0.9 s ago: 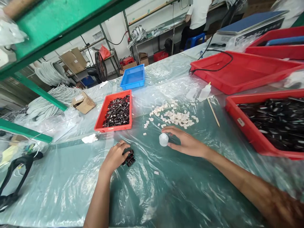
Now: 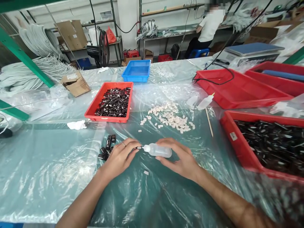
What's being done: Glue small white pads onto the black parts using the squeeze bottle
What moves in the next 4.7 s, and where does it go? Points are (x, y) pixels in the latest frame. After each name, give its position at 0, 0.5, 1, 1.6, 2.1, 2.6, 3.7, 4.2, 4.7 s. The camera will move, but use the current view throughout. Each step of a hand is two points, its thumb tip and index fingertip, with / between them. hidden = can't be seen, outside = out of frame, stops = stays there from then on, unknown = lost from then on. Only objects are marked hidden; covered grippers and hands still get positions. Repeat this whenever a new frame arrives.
translucent squeeze bottle: (158, 151) (162, 158) (165, 160) (171, 152) (166, 144) (167, 150) (174, 143) (172, 137) (167, 141)
small black plastic part: (139, 148) (141, 151) (143, 152) (141, 154) (141, 153) (144, 153) (144, 155) hidden hidden
left hand: (137, 150)/(142, 148) (138, 151)/(143, 149) (139, 153)/(146, 151) (138, 155)/(144, 154) (147, 158)/(147, 150) (142, 155)/(150, 148) (142, 157)/(149, 151) unknown
right hand: (158, 157)/(156, 148) (160, 162)/(156, 153) (163, 164)/(161, 151) (167, 157)/(168, 145) (169, 143)/(164, 140) (163, 154)/(164, 146) (171, 143)/(169, 138) (178, 144)/(170, 133) (167, 150)/(165, 133)

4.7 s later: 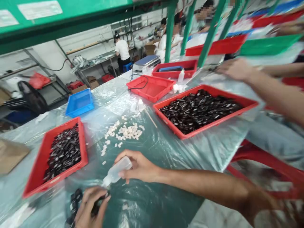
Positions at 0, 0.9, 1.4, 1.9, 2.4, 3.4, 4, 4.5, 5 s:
translucent squeeze bottle: (117, 171) (113, 197) (115, 194) (116, 193) (123, 202) (118, 167) stops
small black plastic part: hidden (99, 205) (101, 205) (104, 205) (105, 206) (107, 201) (114, 202) (115, 200) (117, 203)
small white pad: hidden hidden hidden hidden hidden hidden hidden (129, 143) (116, 202)
right hand: (117, 184)/(115, 163) (122, 199)/(109, 193) (124, 196)/(112, 191) (125, 196)/(112, 192) (132, 205)/(118, 218) (120, 174)/(117, 162) (134, 141)/(136, 139) (131, 148)/(131, 149) (117, 207)/(117, 205)

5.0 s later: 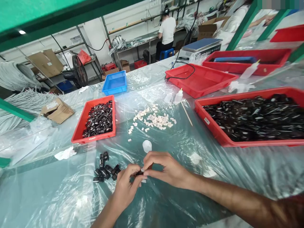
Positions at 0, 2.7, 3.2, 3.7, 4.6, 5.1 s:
small black plastic part: (139, 173) hidden hidden (127, 179) (132, 180) (134, 184)
small white pad: (143, 170) hidden hidden hidden (137, 181) (139, 185)
right hand: (143, 174)/(144, 174) (170, 96)/(171, 95) (166, 103)/(163, 106) (139, 163)/(139, 162) (137, 181)/(140, 183) (138, 187)/(142, 183)

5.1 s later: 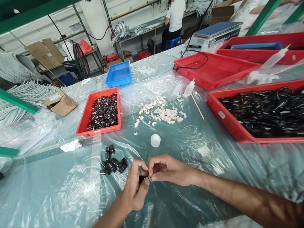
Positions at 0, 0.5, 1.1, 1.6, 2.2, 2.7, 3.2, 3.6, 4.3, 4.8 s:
translucent squeeze bottle: (155, 141) (155, 141) (155, 141) (155, 141) (155, 141) (155, 141) (155, 141) (155, 141) (155, 143) (153, 148)
small black plastic part: (144, 179) (145, 177) (114, 151) hidden hidden hidden hidden hidden hidden hidden
small black plastic part: hidden hidden hidden hidden hidden (128, 161) (129, 150) (132, 146) (137, 149) (136, 150)
right hand: (150, 182)/(152, 178) (154, 184)/(154, 172) (169, 112)/(171, 117) (168, 114)/(170, 119) (167, 117)/(170, 121) (165, 121)/(167, 123) (170, 131)/(162, 130) (166, 135)/(161, 137) (156, 147)/(149, 138) (158, 151)/(149, 142)

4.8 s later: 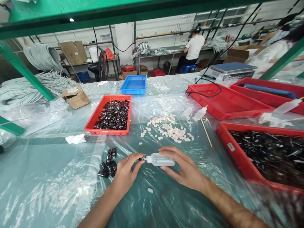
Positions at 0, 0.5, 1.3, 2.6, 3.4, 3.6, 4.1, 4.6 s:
translucent squeeze bottle: (161, 160) (165, 164) (170, 170) (173, 153) (166, 164) (166, 167) (168, 168) (167, 173)
small black plastic part: (142, 158) (145, 161) (149, 164) (149, 159) (145, 162) (145, 162) (147, 164) (147, 164)
left hand: (143, 161)/(147, 157) (144, 162)/(149, 159) (148, 165)/(152, 163) (146, 161)/(153, 158) (147, 162)/(149, 162) (147, 163)/(149, 163) stops
right hand: (164, 165)/(158, 153) (167, 169)/(163, 160) (171, 172)/(169, 167) (171, 159)/(173, 148) (167, 168)/(164, 161) (169, 170)/(162, 168) (170, 169)/(163, 165) (171, 179)/(161, 174)

